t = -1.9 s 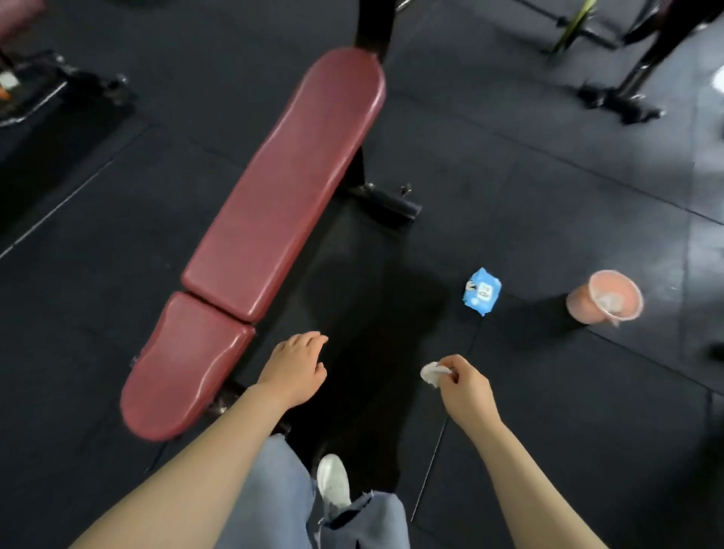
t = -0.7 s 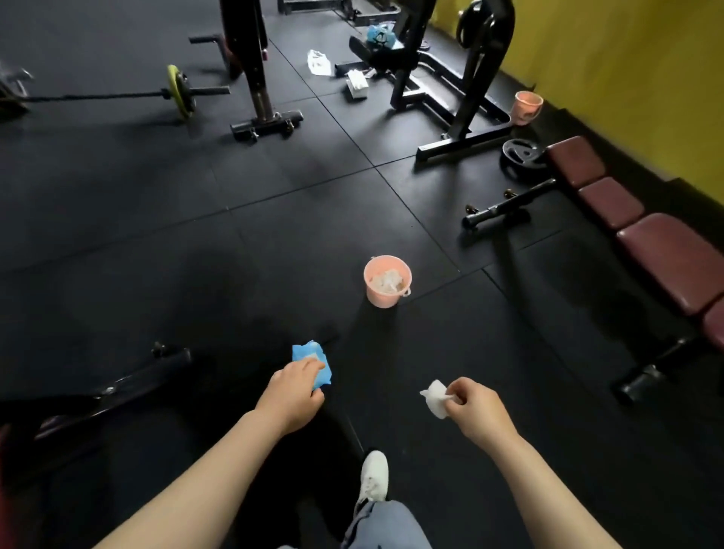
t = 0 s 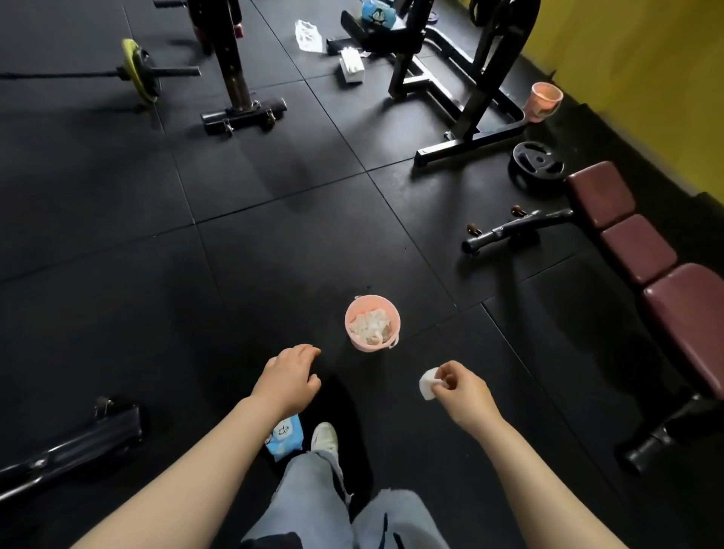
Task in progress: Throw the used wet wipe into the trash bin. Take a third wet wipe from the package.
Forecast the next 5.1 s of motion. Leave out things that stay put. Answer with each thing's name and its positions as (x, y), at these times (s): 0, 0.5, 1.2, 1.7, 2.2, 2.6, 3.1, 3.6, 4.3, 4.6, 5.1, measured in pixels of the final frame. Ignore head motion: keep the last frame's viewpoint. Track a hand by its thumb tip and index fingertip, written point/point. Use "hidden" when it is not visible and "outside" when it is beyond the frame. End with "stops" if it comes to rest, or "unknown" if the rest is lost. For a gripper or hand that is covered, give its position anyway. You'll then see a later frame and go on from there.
crumpled used white wet wipe: (430, 384) (402, 289) (359, 285) hidden hidden hidden hidden hidden hidden hidden hidden
blue wet wipe package with penguin print: (284, 436) (284, 436) (284, 436) (284, 436) (281, 423) (285, 420) (262, 395) (235, 321) (330, 260) (360, 291) (459, 300)
left hand: (314, 372)/(317, 346) (317, 301)/(315, 285) (294, 333)/(286, 322) (275, 415)/(264, 413) (278, 432)/(268, 433) (274, 431)/(272, 430) (255, 403)/(254, 401) (233, 332)/(231, 328) (322, 254)/(314, 259) (336, 287)/(339, 291) (433, 293)/(446, 295)
right hand: (439, 384)/(437, 382) (411, 286)/(405, 282) (364, 278)/(358, 276) (295, 366)/(292, 367) (290, 413)/(289, 413) (281, 422)/(286, 413) (261, 384)/(261, 385) (224, 324)/(240, 314) (337, 237)/(341, 253) (406, 239)/(392, 263) (523, 278)/(521, 260)

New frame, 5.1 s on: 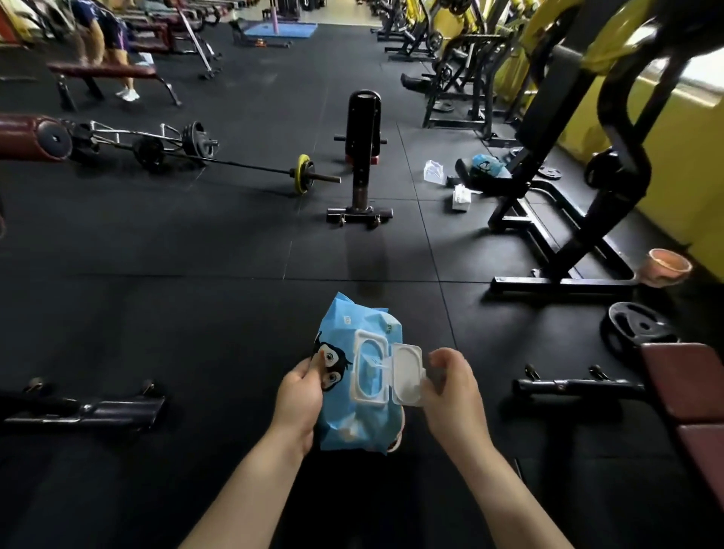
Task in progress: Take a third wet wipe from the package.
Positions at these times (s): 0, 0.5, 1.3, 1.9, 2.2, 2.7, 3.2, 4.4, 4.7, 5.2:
blue wet wipe package with penguin print: (360, 374) (454, 414) (497, 459) (488, 473) (476, 464) (460, 453) (440, 451) (447, 457) (445, 459) (449, 455)
fresh white wet wipe: hidden hidden hidden hidden (524, 462) (509, 447) (542, 443) (522, 509) (527, 525) (529, 533)
left hand: (323, 349)/(338, 358) (419, 395)/(437, 403) (458, 434)/(481, 445) (453, 451)/(474, 462) (440, 444)/(460, 452) (423, 436)/(446, 442) (405, 435)/(424, 439) (477, 436)/(410, 409) (465, 486)/(409, 404) (452, 448)/(416, 402)
right hand: (422, 377)/(424, 359) (494, 439)/(496, 435) (527, 475)/(529, 470) (521, 478)/(527, 494) (518, 471)/(530, 496) (534, 440)/(523, 453) (566, 419)/(553, 419) (489, 451)/(511, 474) (488, 448)/(499, 465) (489, 443)/(497, 460)

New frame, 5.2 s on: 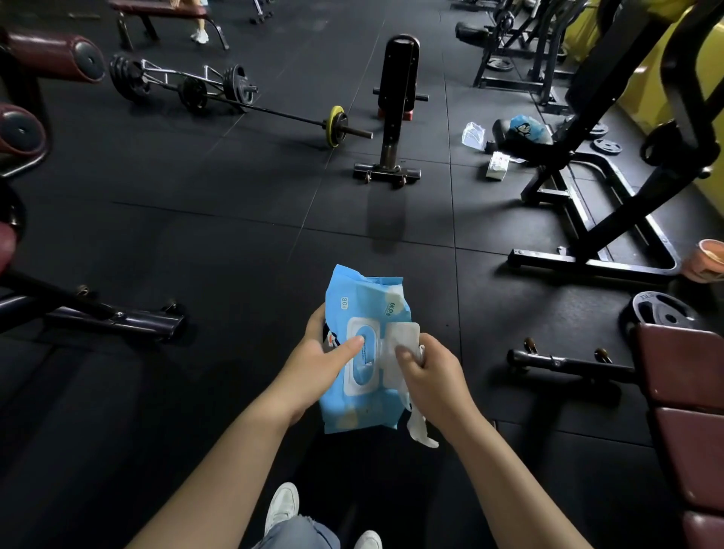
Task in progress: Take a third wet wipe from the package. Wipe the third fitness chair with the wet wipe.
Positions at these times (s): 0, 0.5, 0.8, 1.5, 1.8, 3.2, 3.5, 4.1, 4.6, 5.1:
blue wet wipe package with penguin print: (365, 351) (366, 360) (369, 361) (370, 363) (382, 366) (371, 453) stops
fresh white wet wipe: (415, 418) (414, 423) (415, 423) (429, 418) (432, 442) (430, 381) (409, 372) (456, 396) (609, 481) outside
left hand: (361, 339)/(341, 301) (365, 381)/(357, 321) (374, 364)/(351, 316) (363, 359)/(344, 317) (369, 357)/(361, 327) (411, 373)/(419, 380) (396, 340)/(403, 346) (442, 373)/(454, 371) (602, 449)/(582, 450) (716, 436)/outside
right hand: (401, 345)/(403, 358) (401, 345)/(405, 342) (398, 345)/(405, 340) (395, 359)/(408, 340) (395, 371)/(398, 373) (456, 362)/(441, 347) (435, 368)/(423, 367) (467, 424)/(476, 406) (634, 516)/(629, 511) outside

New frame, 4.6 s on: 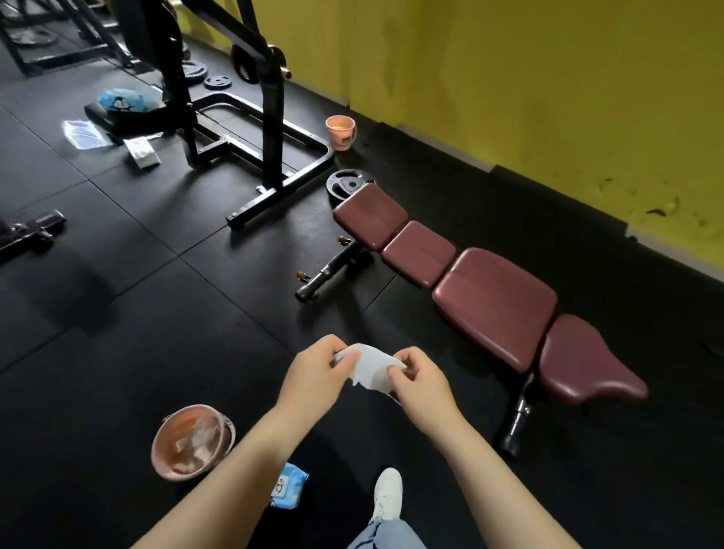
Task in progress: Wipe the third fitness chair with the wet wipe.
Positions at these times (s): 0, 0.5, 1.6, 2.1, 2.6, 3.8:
fresh white wet wipe: (371, 367) (416, 286) (383, 180) (388, 198) (360, 180) (355, 201)
left hand: (353, 352)/(345, 366) (390, 271)/(402, 278) (379, 172)/(385, 171) (351, 205)/(350, 202) (328, 202)/(333, 202) (337, 196)/(345, 202)
right hand: (395, 371)/(391, 372) (439, 288)/(423, 285) (386, 184)/(386, 184) (389, 199)/(387, 200) (364, 184)/(363, 184) (361, 207)/(355, 204)

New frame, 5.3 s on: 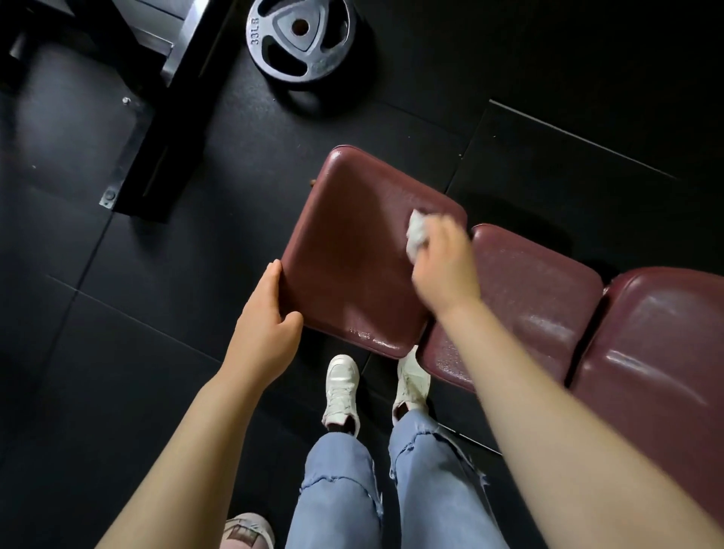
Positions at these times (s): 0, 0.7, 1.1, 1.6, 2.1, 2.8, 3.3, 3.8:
fresh white wet wipe: (417, 233) (413, 292) (423, 355) (287, 306) (305, 278) (399, 270) (319, 240) (277, 214)
left hand: (287, 315)/(274, 255) (284, 314)/(275, 253) (268, 307)/(280, 260) (242, 301)/(267, 285) (243, 291)/(267, 277) (255, 285)/(283, 274) (253, 280)/(282, 273) (264, 287)/(286, 270)
right hand: (427, 250)/(422, 243) (420, 310)/(416, 291) (430, 365)/(428, 359) (303, 314)/(282, 308) (320, 298)/(312, 290) (409, 292)/(394, 277) (335, 266)/(325, 250) (299, 229)/(286, 215)

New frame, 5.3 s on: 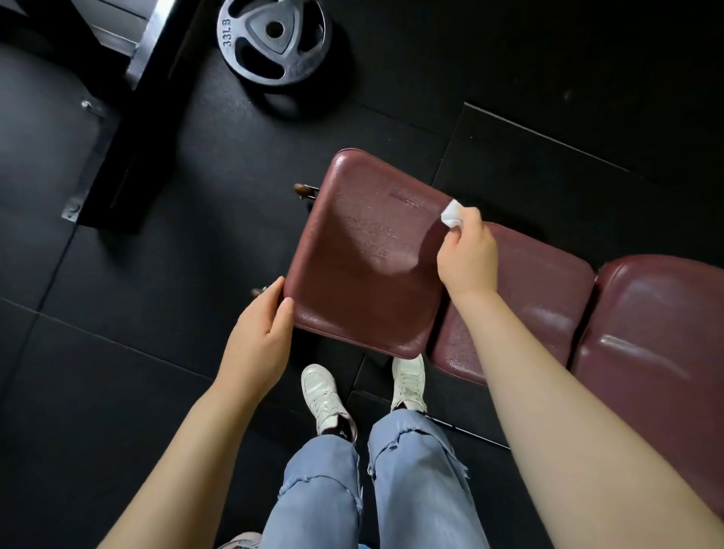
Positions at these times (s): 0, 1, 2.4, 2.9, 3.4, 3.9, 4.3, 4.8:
fresh white wet wipe: (452, 214) (503, 207) (481, 358) (498, 371) (513, 369) (529, 364) (580, 242) (565, 337)
left hand: (286, 297)/(291, 271) (427, 337)/(431, 292) (453, 356)/(460, 306) (458, 369)/(457, 312) (462, 370)/(460, 312) (458, 371)/(462, 314) (458, 371)/(463, 314) (454, 367)/(462, 314)
right hand: (461, 231)/(459, 223) (510, 221)/(507, 218) (502, 370)/(483, 369) (518, 376)/(494, 378) (521, 395)/(509, 386) (531, 391)/(529, 379) (584, 256)/(586, 249) (573, 343)/(571, 339)

